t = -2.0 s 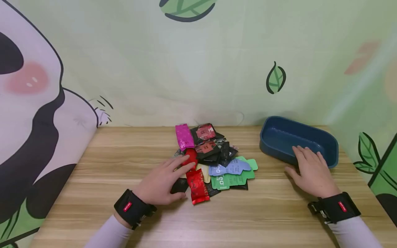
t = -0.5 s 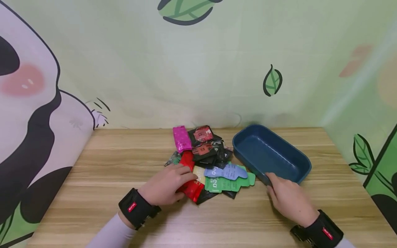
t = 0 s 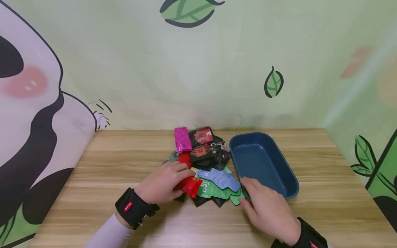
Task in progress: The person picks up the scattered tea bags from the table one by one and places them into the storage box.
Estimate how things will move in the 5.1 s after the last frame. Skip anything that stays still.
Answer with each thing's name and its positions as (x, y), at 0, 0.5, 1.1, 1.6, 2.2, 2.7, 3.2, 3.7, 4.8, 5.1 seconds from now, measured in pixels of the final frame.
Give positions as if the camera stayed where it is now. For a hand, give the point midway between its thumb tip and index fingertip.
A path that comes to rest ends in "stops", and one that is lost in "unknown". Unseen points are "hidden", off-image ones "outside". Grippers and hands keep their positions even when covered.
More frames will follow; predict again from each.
dark blue storage box: (264, 166) (264, 168) (258, 171) (252, 175) (250, 176) (249, 176) (249, 177) hidden (249, 177) (249, 176)
small red foil tea packet: (189, 185) (190, 186) (199, 180) (240, 176) (253, 174) (250, 179) stops
pink foil tea packet: (182, 139) (182, 139) (182, 139) (182, 139) (182, 139) (182, 139) (184, 135) (185, 135) (237, 144) (247, 150)
left hand: (189, 178) (190, 180) (200, 174) (235, 172) (250, 163) (208, 134) (185, 132) (183, 133) (231, 140) (240, 145)
right hand: (235, 182) (277, 146) (267, 160) (262, 165) stops

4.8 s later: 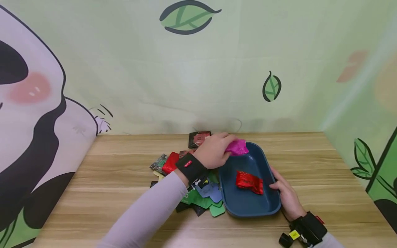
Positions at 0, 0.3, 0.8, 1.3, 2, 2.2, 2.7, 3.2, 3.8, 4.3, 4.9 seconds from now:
pink foil tea packet: (235, 147) (245, 153) (246, 154) (239, 163) stops
red foil tea packet: (171, 163) (171, 163) (171, 163) (171, 163) (171, 163) (171, 162) (172, 161) (172, 159) (163, 152) (188, 150) (240, 187)
left hand: (230, 143) (239, 148) (240, 149) (233, 151) (185, 152) (180, 156) (177, 157) (173, 160) (163, 153) (183, 151) (234, 182)

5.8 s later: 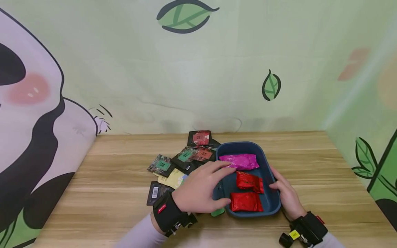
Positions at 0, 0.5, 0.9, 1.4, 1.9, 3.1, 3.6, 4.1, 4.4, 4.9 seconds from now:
light blue tea sachet: (198, 186) (198, 186) (211, 190) (213, 189) (211, 178) (260, 182) (256, 187) stops
green tea sachet: (188, 196) (188, 196) (188, 196) (188, 196) (188, 196) (188, 196) (188, 196) (188, 196) (188, 196) (204, 196)
left hand: (228, 179) (207, 181) (207, 184) (203, 181) (198, 172) (255, 178) (254, 186) (212, 187) (203, 190) (201, 192)

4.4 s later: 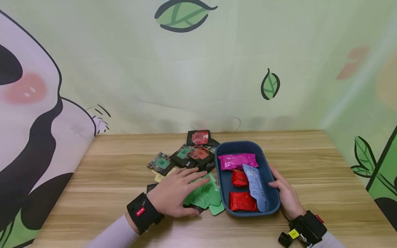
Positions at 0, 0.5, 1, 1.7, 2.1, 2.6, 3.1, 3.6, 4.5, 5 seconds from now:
green tea sachet: (202, 195) (202, 196) (202, 196) (206, 174) (232, 176) (258, 190) (258, 190) (255, 189) stops
pale yellow tea sachet: (163, 176) (163, 176) (163, 176) (163, 176) (163, 176) (163, 176) (163, 176) (170, 181) (177, 185) (176, 182)
left hand: (202, 190) (200, 192) (199, 191) (203, 167) (224, 168) (248, 182) (249, 184) (223, 176) (182, 183) (177, 176)

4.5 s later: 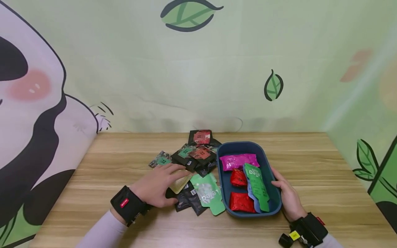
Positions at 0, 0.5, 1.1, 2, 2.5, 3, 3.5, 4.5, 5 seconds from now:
pale yellow tea sachet: (179, 184) (178, 181) (180, 184) (230, 182) (258, 187) (265, 183) stops
green and white tea sachet: (208, 193) (208, 193) (208, 193) (208, 193) (208, 193) (208, 193) (208, 193) (208, 193) (215, 204)
left hand: (184, 182) (178, 176) (179, 179) (222, 176) (245, 178) (255, 180) (240, 182) (207, 194) (207, 198)

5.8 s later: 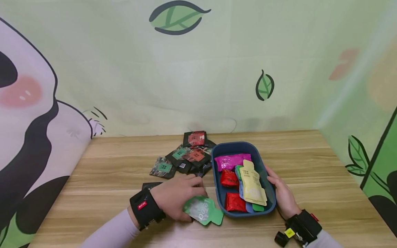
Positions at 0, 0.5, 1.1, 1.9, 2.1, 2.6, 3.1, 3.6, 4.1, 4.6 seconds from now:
green and white tea sachet: (203, 210) (190, 178) (232, 182) (247, 188) (243, 187) stops
black tea packet with barcode: (150, 187) (150, 187) (150, 187) (150, 187) (150, 187) (150, 187) (150, 187) (150, 187) (150, 195) (152, 200)
left hand: (198, 202) (187, 175) (223, 176) (243, 174) (242, 174) (238, 176) (205, 173) (165, 182) (159, 193) (159, 192)

